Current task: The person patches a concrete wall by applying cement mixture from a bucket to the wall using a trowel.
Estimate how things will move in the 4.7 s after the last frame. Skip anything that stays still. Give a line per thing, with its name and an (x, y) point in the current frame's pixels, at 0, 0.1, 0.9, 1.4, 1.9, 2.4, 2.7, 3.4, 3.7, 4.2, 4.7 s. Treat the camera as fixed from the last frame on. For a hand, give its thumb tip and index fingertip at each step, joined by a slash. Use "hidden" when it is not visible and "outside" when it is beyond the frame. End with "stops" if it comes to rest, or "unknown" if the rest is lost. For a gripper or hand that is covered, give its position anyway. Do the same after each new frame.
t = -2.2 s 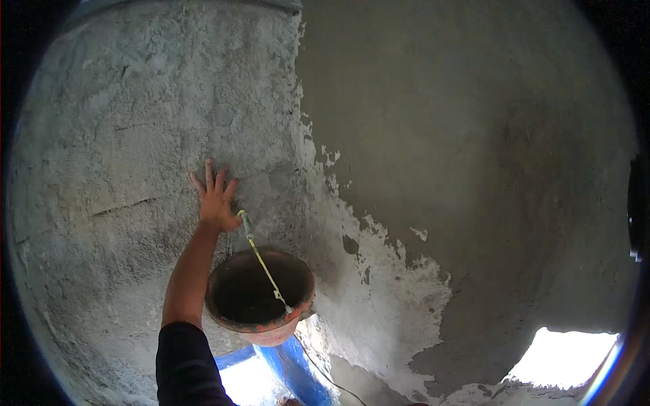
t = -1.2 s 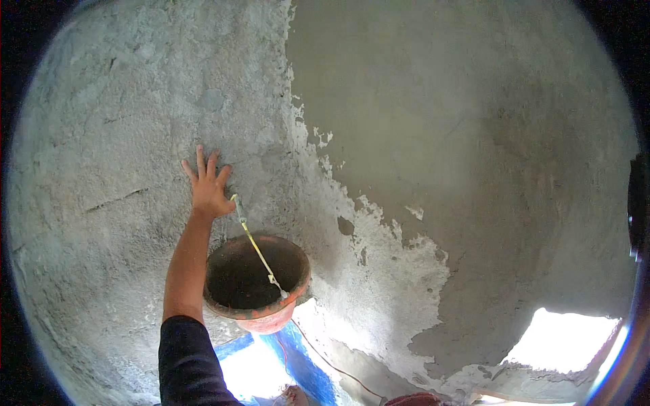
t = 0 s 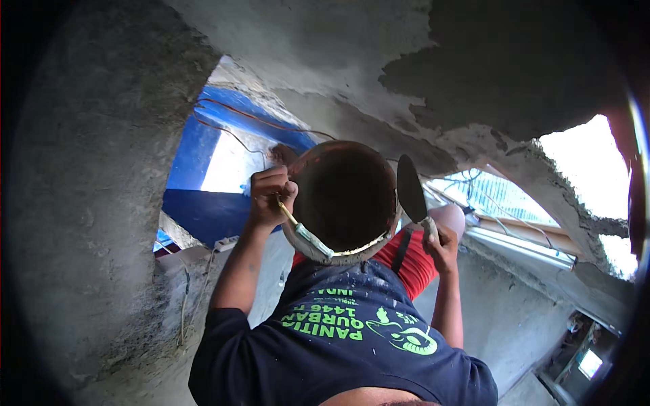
orange cement bucket: (341, 201) (346, 203) (326, 191) (317, 188) (305, 195) (317, 194) (315, 186) (315, 183) (311, 184) (306, 183) (316, 182)
pointed metal trowel: (414, 197) (422, 200) (421, 170) (415, 171) (396, 173) (400, 180) (409, 180) (360, 198) (366, 203) (402, 217) (389, 182)
left hand: (302, 180)/(279, 194) (318, 190)/(292, 199) (297, 219)/(273, 228) (301, 201)/(280, 218) (246, 149)/(256, 166) (269, 153)/(268, 177) (266, 153)/(268, 176) (269, 152)/(265, 174) (264, 156)/(264, 179) (261, 160)/(262, 184) (265, 156)/(262, 174)
right hand: (429, 234)/(425, 233) (433, 238)/(426, 238) (402, 215)/(393, 208) (380, 219)/(385, 221) (359, 235)/(368, 225) (378, 233)/(384, 226) (422, 232)/(412, 238) (381, 226)/(387, 225) (385, 229)/(389, 231) (419, 244)/(420, 243) (421, 215)/(390, 231)

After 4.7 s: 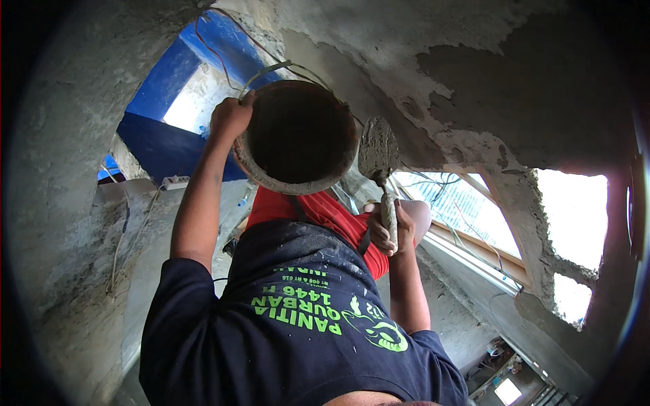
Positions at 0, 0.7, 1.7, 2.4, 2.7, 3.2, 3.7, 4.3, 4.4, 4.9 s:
orange cement bucket: (296, 136) (288, 135) (285, 137) (306, 143) (311, 145) (328, 155) (335, 164) (338, 167) (337, 165) (323, 141)
pointed metal trowel: (379, 158) (383, 187) (380, 160) (382, 179) (377, 181) (368, 165) (363, 166) (340, 196) (336, 196) (358, 184)
left hand: (252, 93)/(239, 113) (244, 96)/(235, 122) (236, 100)/(231, 128) (263, 98)/(251, 116) (272, 97)/(260, 115) (300, 105)/(280, 118) (321, 113)/(302, 127) (328, 115)/(312, 129) (324, 113)/(308, 128) (283, 102)/(278, 98)
right hand: (401, 201)/(367, 208) (407, 220)/(385, 230) (395, 196)/(392, 206) (420, 196)/(419, 188) (421, 209)/(409, 196) (412, 186)/(406, 180) (387, 181)/(382, 177) (354, 193)/(364, 200) (361, 195)/(364, 207) (394, 210)/(393, 210)

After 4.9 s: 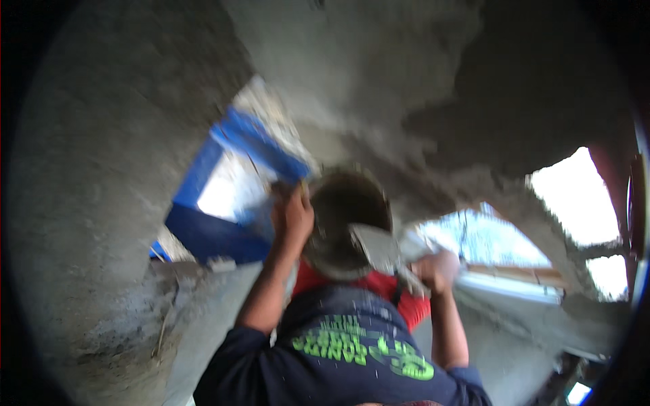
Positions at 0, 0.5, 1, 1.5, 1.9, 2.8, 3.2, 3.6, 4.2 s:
orange cement bucket: (345, 221) (328, 218) (243, 162) (160, 113) (160, 125) (144, 101) (147, 92) (151, 89) (152, 104)
pointed metal trowel: (382, 252) (404, 209) (441, 144) outside hidden hidden hidden hidden hidden
left hand: (307, 194)/(303, 192) (317, 198)/(312, 204) (198, 88)/(182, 85) (124, 36)/(113, 5) (126, 54)/(115, 23) (138, 46)/(119, 20) (143, 43)/(126, 16) (141, 42)/(127, 17) (141, 50)/(125, 21)
right hand: (416, 266)/(417, 267) (428, 249)/(406, 248) (454, 205)/(440, 199) (494, 7)/outside unknown

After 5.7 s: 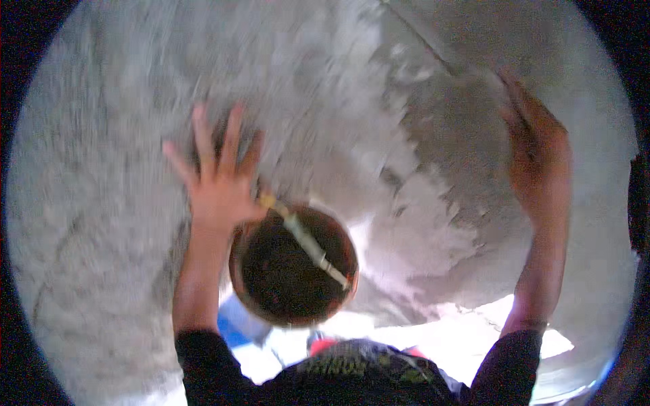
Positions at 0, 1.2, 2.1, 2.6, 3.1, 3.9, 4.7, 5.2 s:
orange cement bucket: (295, 264) (286, 276) (305, 261) (289, 275) (293, 261) (287, 267) (292, 262) (290, 259)
pointed metal trowel: (439, 57) (288, 264) (346, 223) hidden hidden hidden hidden outside
left hand: (265, 185)/(258, 139) (283, 176)/(263, 129) (275, 185)/(269, 126) (268, 191)/(264, 136) (271, 192)/(265, 137) (275, 198)/(267, 140) (272, 195)/(266, 139) (272, 191)/(263, 137)
right hand: (510, 118)/(504, 80) (304, 267)/(295, 254) (389, 233)/(385, 236) outside unknown

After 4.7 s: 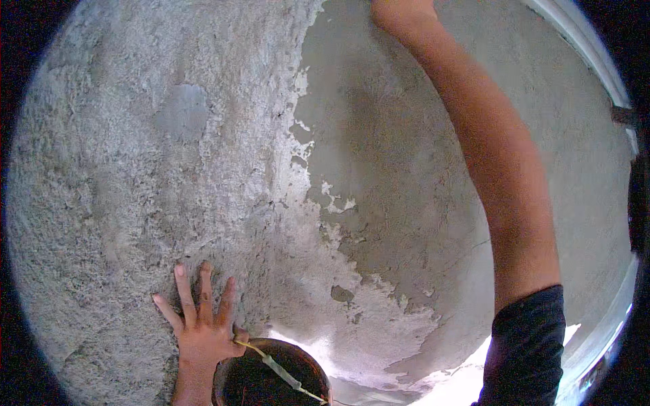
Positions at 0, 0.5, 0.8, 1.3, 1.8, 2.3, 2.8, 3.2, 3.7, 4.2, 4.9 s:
orange cement bucket: (272, 380) (270, 378) (273, 381) (273, 383) (269, 386) (268, 389) (263, 398) (263, 394) (276, 384) (273, 390) (270, 387)
pointed metal trowel: (345, 40) (347, 72) (350, 9) (345, 87) (346, 290) (305, 372) (277, 402) outside (324, 298) (351, 26) (335, 81)
left hand: (240, 331)/(226, 287) (239, 328)/(223, 285) (239, 330)/(225, 289) (239, 329)/(222, 285) (237, 324)/(226, 282) (250, 321)/(221, 290) (240, 318)/(220, 285) (250, 318)/(222, 282) (241, 327)/(223, 287) (236, 330)/(224, 284) (235, 330)/(220, 288)
right hand: (378, 5)/(381, 2) (358, 95)/(358, 89) (369, 15)/(371, 12) (361, 116)/(353, 97) (400, 315)/(388, 300) (338, 352)/(327, 347) (289, 389)/(282, 388) (300, 388)/(295, 388) (385, 310)/(369, 308) (362, 42)/(365, 33) (362, 102)/(351, 75)

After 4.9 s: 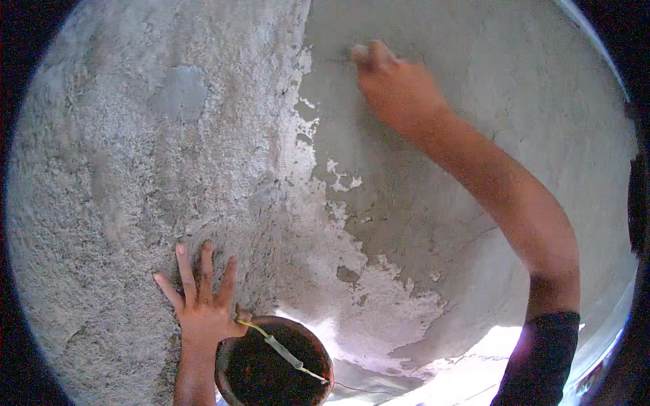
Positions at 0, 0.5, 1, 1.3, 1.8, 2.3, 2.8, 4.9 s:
pointed metal trowel: (354, 55) outside (371, 91) (365, 123) (356, 167) (339, 105) (341, 160) (364, 347)
left hand: (244, 308)/(231, 264) (248, 311)/(234, 264) (246, 309)/(233, 263) (245, 310)/(234, 264) (247, 310)/(235, 263) (244, 308)/(234, 264) (243, 312)/(231, 266) (228, 286)/(221, 249)
right hand: (383, 77)/(371, 49) (382, 21)/(379, 8) (415, 124)/(405, 92) (397, 7)/(402, 0) (402, 208)/(385, 174) (347, 147)/(350, 122) (384, 232)/(372, 178) (398, 369)/(381, 374)

